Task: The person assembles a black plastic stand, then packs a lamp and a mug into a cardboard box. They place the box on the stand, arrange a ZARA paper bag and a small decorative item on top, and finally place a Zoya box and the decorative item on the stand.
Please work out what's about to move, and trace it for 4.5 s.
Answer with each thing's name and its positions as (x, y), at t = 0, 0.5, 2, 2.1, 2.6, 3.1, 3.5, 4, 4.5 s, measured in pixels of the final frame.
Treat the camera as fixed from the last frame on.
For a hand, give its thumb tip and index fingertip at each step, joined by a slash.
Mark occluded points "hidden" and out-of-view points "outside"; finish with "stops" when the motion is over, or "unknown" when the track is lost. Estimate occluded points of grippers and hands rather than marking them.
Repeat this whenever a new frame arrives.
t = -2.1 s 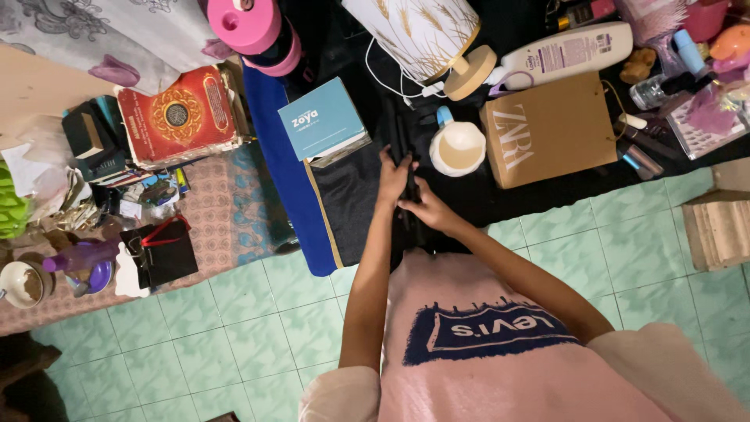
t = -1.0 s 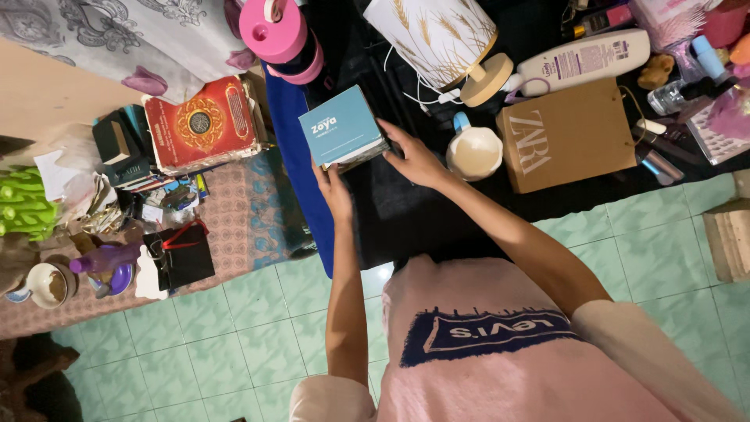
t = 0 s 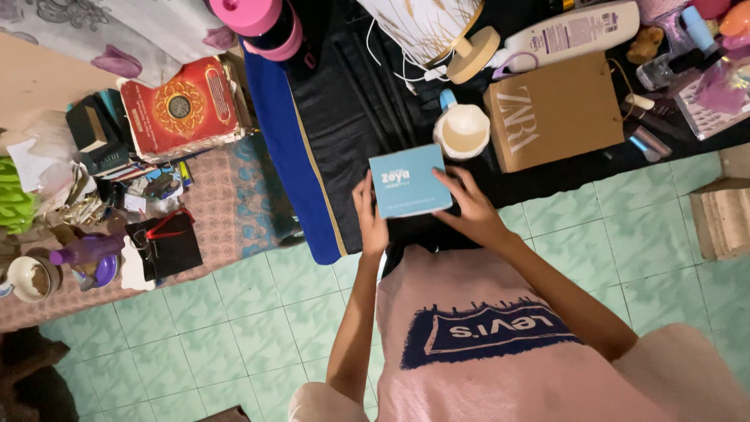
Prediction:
light blue Zoya box: (410, 182) (408, 167) (413, 162) (416, 162) (418, 162) (417, 160) (409, 161) (389, 154) (389, 154)
white mug with blue handle: (463, 130) (463, 130) (463, 130) (463, 130) (463, 130) (463, 130) (461, 117) (451, 116) (417, 123)
left hand: (379, 197)/(369, 171) (378, 180)/(365, 154) (392, 168)/(392, 132) (384, 170)/(386, 130) (369, 164)/(365, 144) (374, 167)/(378, 152) (361, 165)/(348, 145) (407, 171)/(407, 153) (396, 162)/(400, 141)
right hand: (435, 214)/(434, 168) (427, 201)/(422, 153) (434, 162)/(425, 114) (448, 159)/(435, 122) (466, 159)/(490, 103) (466, 161)/(496, 104) (466, 161)/(481, 104) (449, 152)/(469, 88) (438, 165)/(451, 78)

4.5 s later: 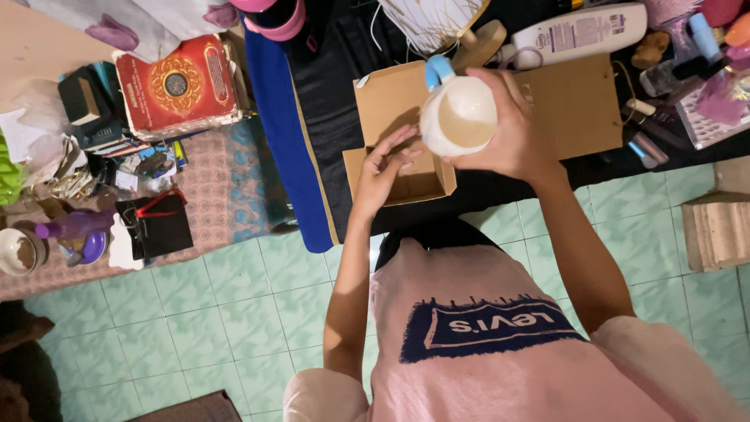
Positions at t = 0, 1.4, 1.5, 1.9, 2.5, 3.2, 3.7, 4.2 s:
light blue Zoya box: (401, 158) (401, 158) (401, 158) (401, 158) (401, 158) (402, 148) (406, 147) (414, 168)
white mug with blue handle: (458, 116) (415, 178) (416, 178) (416, 176) (416, 171) (414, 167) (414, 167) hidden
left hand: (402, 154)/(407, 133) (391, 161)/(385, 150) (396, 165)/(390, 151) (401, 169)/(400, 149) (396, 164)/(403, 149) (367, 170)/(363, 155) (398, 169)/(363, 138) (389, 178)/(387, 152)
right hand: (447, 160)/(469, 71) (436, 202)/(402, 152) (436, 203)/(402, 151) (432, 206)/(404, 148) (424, 194)/(412, 157) (445, 159)/(441, 142) (434, 162)/(439, 115) (445, 154)/(438, 145)

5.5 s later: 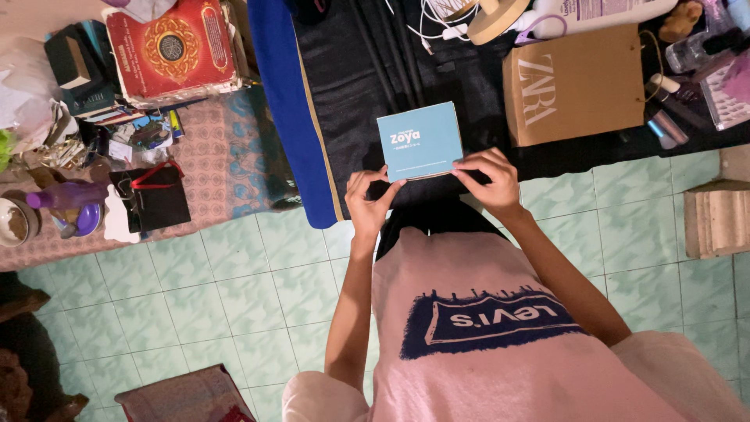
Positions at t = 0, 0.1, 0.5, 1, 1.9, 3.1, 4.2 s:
light blue Zoya box: (421, 142) (422, 141) (421, 145) (421, 145) (427, 149) (562, 124) outside
left hand: (402, 181)/(387, 176) (402, 182)/(387, 178) (396, 180)/(389, 180) (396, 183)/(393, 179) (402, 186)/(395, 183) (528, 166)/(506, 119) outside
right hand: (454, 171)/(458, 165) (455, 171)/(459, 167) (457, 171)/(461, 167) (459, 163)/(463, 155) (441, 175)/(456, 153) (603, 149)/(618, 113) outside

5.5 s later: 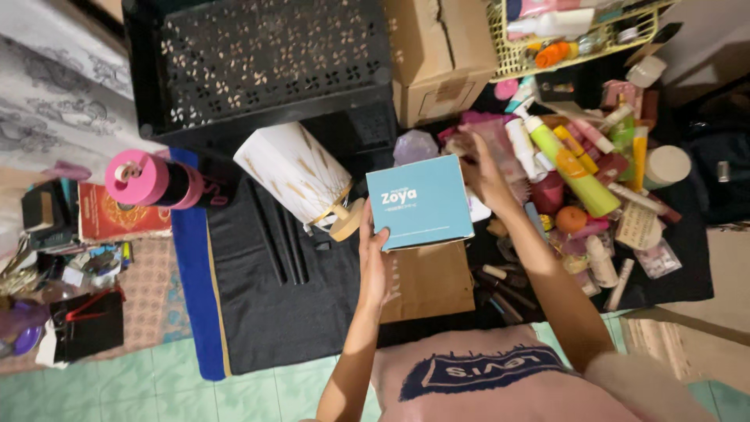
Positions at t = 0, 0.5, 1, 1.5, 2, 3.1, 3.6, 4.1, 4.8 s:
light blue Zoya box: (420, 204) (517, 69) outside outside outside outside stops
purple crystal ornament: (415, 148) (415, 148) (415, 148) (415, 148) (415, 148) (415, 148) (418, 152) (466, 121) outside
left hand: (386, 229)/(372, 196) (471, 137)/(433, 81) (434, 57)/(393, 24) (431, 64)/(393, 36) (427, 69)/(391, 42) (408, 173)/(389, 146) (415, 172)/(398, 148) (459, 171)/(436, 128) outside
right hand: (457, 167)/(462, 133) (495, 130)/(543, 42) (452, 55)/outside (451, 60)/(477, 1) (450, 63)/(469, 17) (465, 128)/(478, 103) (416, 174)/(421, 130) (456, 145)/(475, 87) outside

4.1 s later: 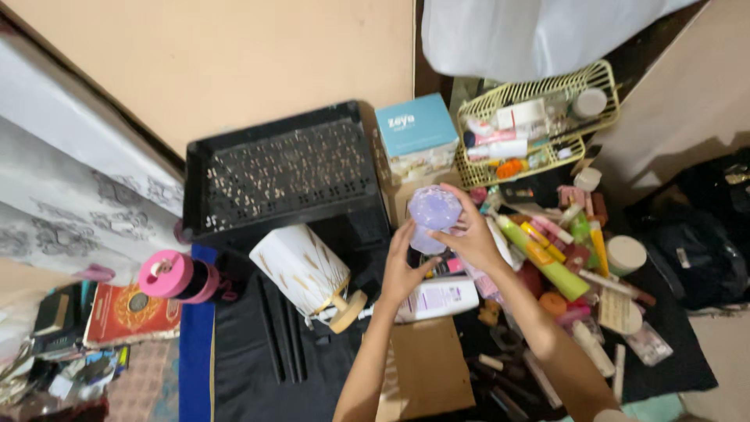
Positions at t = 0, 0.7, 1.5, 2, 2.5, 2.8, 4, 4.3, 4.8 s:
purple crystal ornament: (432, 217) (413, 69) (401, 58) stops
brown cardboard box: (410, 188) (410, 188) (410, 188) (410, 188) (410, 188) (427, 176) stops
left hand: (438, 258)/(414, 221) (421, 123)/(391, 87) (404, 113)/(383, 78) (398, 119)/(375, 85) (423, 183)/(383, 158) (415, 179)/(380, 157) (402, 171)/(371, 161) stops
right hand: (431, 236)/(443, 188) (408, 90)/(423, 29) (397, 80)/(418, 20) (418, 109)/(416, 83) (438, 109)/(443, 81) (436, 126)/(447, 101) (441, 119)/(438, 120) stops

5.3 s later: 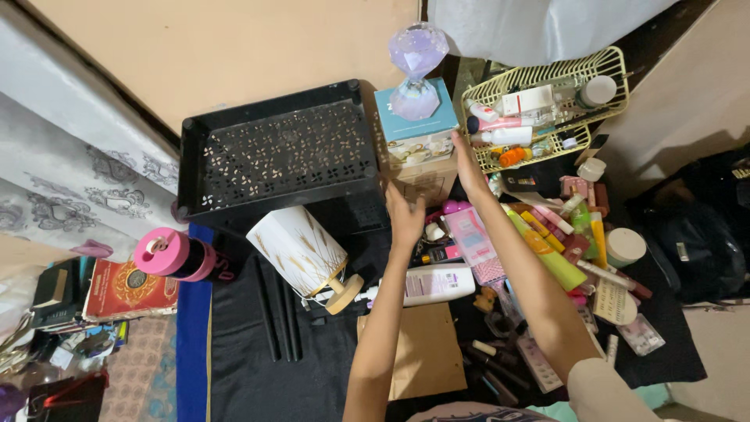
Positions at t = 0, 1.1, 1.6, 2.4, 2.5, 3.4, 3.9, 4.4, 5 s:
left hand: (421, 196)/(389, 179) (390, 153)/(385, 146) (390, 150)/(386, 144) (389, 152)/(383, 144) (388, 151)/(383, 145) (390, 148)/(386, 146) (392, 148)/(390, 154) (390, 150)/(387, 149) (395, 167)/(397, 166)

